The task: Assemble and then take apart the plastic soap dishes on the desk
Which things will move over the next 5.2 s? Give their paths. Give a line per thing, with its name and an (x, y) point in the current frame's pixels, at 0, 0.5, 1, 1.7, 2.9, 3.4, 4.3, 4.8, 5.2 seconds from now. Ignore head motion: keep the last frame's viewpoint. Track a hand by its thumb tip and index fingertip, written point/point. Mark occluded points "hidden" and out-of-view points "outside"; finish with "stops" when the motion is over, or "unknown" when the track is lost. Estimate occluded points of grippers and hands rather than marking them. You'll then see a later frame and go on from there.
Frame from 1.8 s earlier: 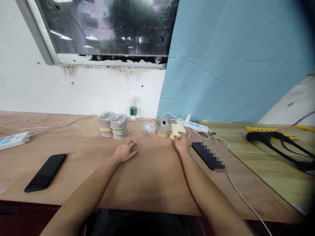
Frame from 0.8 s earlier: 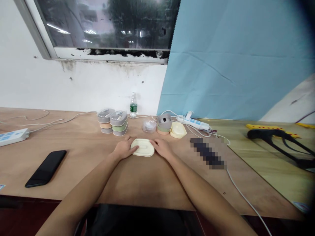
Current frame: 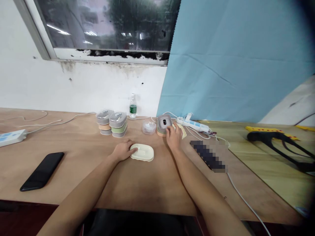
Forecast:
gray slotted soap dish tray: (165, 123) (146, 137) (143, 148) (142, 150) (141, 152) (141, 152) (141, 150) (142, 146) (134, 138)
clear soap dish lid: (149, 127) (149, 127) (149, 127) (148, 128) (141, 137) (141, 146) (141, 145) (142, 142) (135, 135)
left hand: (136, 148)/(136, 145) (134, 144)/(130, 130) (135, 144)/(134, 138) (133, 145)/(134, 144) (129, 137)/(130, 142) (133, 143)/(126, 150) (133, 144)/(131, 144) (137, 150)/(135, 138) (136, 145)/(129, 136)
right hand: (167, 129)/(167, 127) (162, 139)/(160, 137) (154, 142)/(152, 140) (151, 132)/(152, 126) (151, 143)/(152, 149) (150, 149)/(156, 157) (149, 149)/(156, 157) (152, 142)/(155, 150) (153, 142)/(152, 141)

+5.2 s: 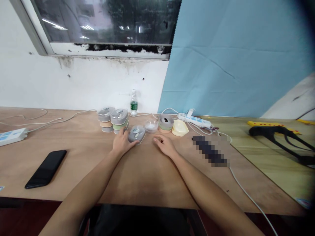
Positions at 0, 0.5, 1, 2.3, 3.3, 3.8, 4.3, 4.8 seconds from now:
cream soap dish base: (180, 127) (179, 126) (180, 126) (144, 154) stops
gray slotted soap dish tray: (166, 121) (166, 121) (166, 121) (165, 122) (150, 132) (147, 140) (144, 152) (144, 154)
left hand: (138, 142)/(131, 133) (139, 143)/(137, 132) (138, 144)/(135, 129) (139, 147)/(141, 146) (138, 142)/(134, 128) (136, 141)/(133, 128) (136, 145)/(135, 145) (137, 147)/(135, 149)
right hand: (155, 139)/(154, 137) (178, 131)/(180, 127) (180, 130)/(180, 130) (168, 130)/(172, 122) (158, 143)/(161, 137) (161, 136)/(163, 143) (151, 144)/(158, 151) (150, 144)/(158, 150)

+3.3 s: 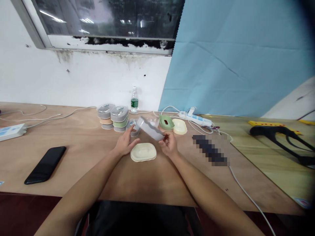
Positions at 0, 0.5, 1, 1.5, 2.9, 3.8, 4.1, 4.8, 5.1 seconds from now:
gray slotted soap dish tray: (150, 129) (147, 138) (143, 149) (144, 151) (144, 149) (145, 151) (145, 150) (144, 149) (145, 145)
clear soap dish lid: (153, 123) (153, 123) (153, 123) (153, 123) (146, 131) (145, 145) (145, 145) (144, 144) (146, 141)
left hand: (138, 139)/(134, 125) (136, 139)/(133, 125) (136, 143)/(135, 142) (137, 145)/(135, 147) (135, 136)/(131, 123) (140, 142)/(138, 139) (139, 141)/(138, 142) (139, 139)/(139, 138) (137, 138)/(137, 133)
right hand: (158, 141)/(162, 135) (162, 134)/(163, 141) (151, 142)/(158, 149) (150, 141)/(158, 147) (156, 137)/(158, 133) (152, 139)/(159, 149) (151, 139)/(159, 149) (150, 159)/(146, 135) (149, 155)/(148, 133)

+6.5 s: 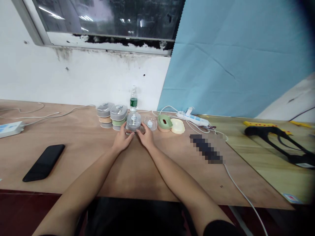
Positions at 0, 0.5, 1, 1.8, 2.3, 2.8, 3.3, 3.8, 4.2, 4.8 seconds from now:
cream soap dish base: (177, 126) (177, 126) (177, 124) (178, 126) (159, 134) (145, 148) stops
green slotted soap dish tray: (164, 121) (164, 121) (164, 121) (164, 121) (164, 121) (164, 121) (164, 121) (153, 125) (146, 137) (144, 147)
left hand: (134, 133)/(127, 122) (134, 135)/(128, 122) (135, 137)/(134, 127) (137, 141)/(138, 137) (138, 140)/(136, 129) (138, 141)/(137, 142) (137, 142)/(137, 136) (137, 138)/(137, 130) (137, 138)/(135, 128) (135, 142)/(136, 138)
right hand: (137, 130)/(141, 122) (151, 132)/(150, 126) (175, 131)/(178, 127) (175, 130)/(178, 130) (170, 129)/(169, 131) (162, 132)/(163, 126) (166, 132)/(166, 124) (158, 137)/(165, 129) (156, 136)/(153, 133) (154, 137)/(154, 133)

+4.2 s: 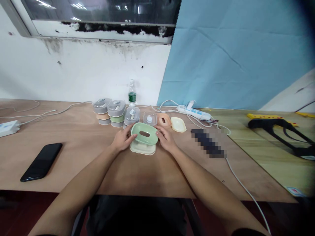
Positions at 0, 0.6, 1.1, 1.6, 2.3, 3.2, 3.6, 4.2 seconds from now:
green slotted soap dish tray: (145, 134) (143, 143) (144, 142) (144, 143) (144, 145) (144, 142) (148, 132) (135, 112)
clear soap dish lid: (150, 119) (150, 119) (150, 120) (154, 117) (143, 135) (143, 138) (147, 128) (135, 107)
left hand: (136, 134)/(134, 124) (134, 139)/(135, 134) (135, 137)/(136, 133) (137, 136)/(136, 133) (136, 134)/(136, 126) (137, 134)/(134, 139) unknown
right hand: (156, 131)/(153, 128) (154, 133)/(153, 129) (154, 130)/(150, 123) (159, 125)/(161, 125) (152, 132)/(151, 128) (151, 153)/(148, 128) (150, 143)/(153, 122) (130, 117)/(144, 105)

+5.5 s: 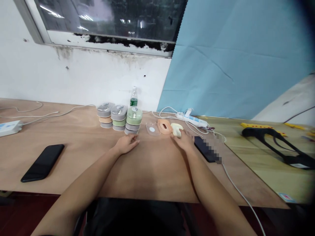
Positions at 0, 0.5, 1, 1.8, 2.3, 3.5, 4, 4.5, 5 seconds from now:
cream soap dish base: (177, 130) (183, 120) (147, 145) (148, 147) (149, 150) (149, 150) (149, 150) (149, 150) hidden
peach slotted soap dish tray: (164, 127) (164, 127) (164, 127) (167, 125) (151, 138) (149, 149) (147, 149) stops
clear soap dish lid: (152, 128) (152, 128) (152, 128) (152, 128) (152, 128) (152, 128) (151, 129) (159, 132) (149, 140)
left hand: (139, 141)/(138, 137) (138, 140)/(137, 135) (143, 146)/(142, 138) (139, 145)/(140, 141) (137, 138)/(137, 128) (141, 141)/(140, 142) (140, 143)/(140, 142) (136, 141)/(137, 135) (140, 142)/(139, 130)
right hand: (173, 135)/(178, 130) (187, 127)/(187, 126) (153, 138)/(151, 138) (168, 131)/(171, 131) (163, 133)/(161, 131) (157, 146)/(152, 141) (158, 138)/(156, 131) (160, 136)/(161, 131) (157, 135)/(156, 136)

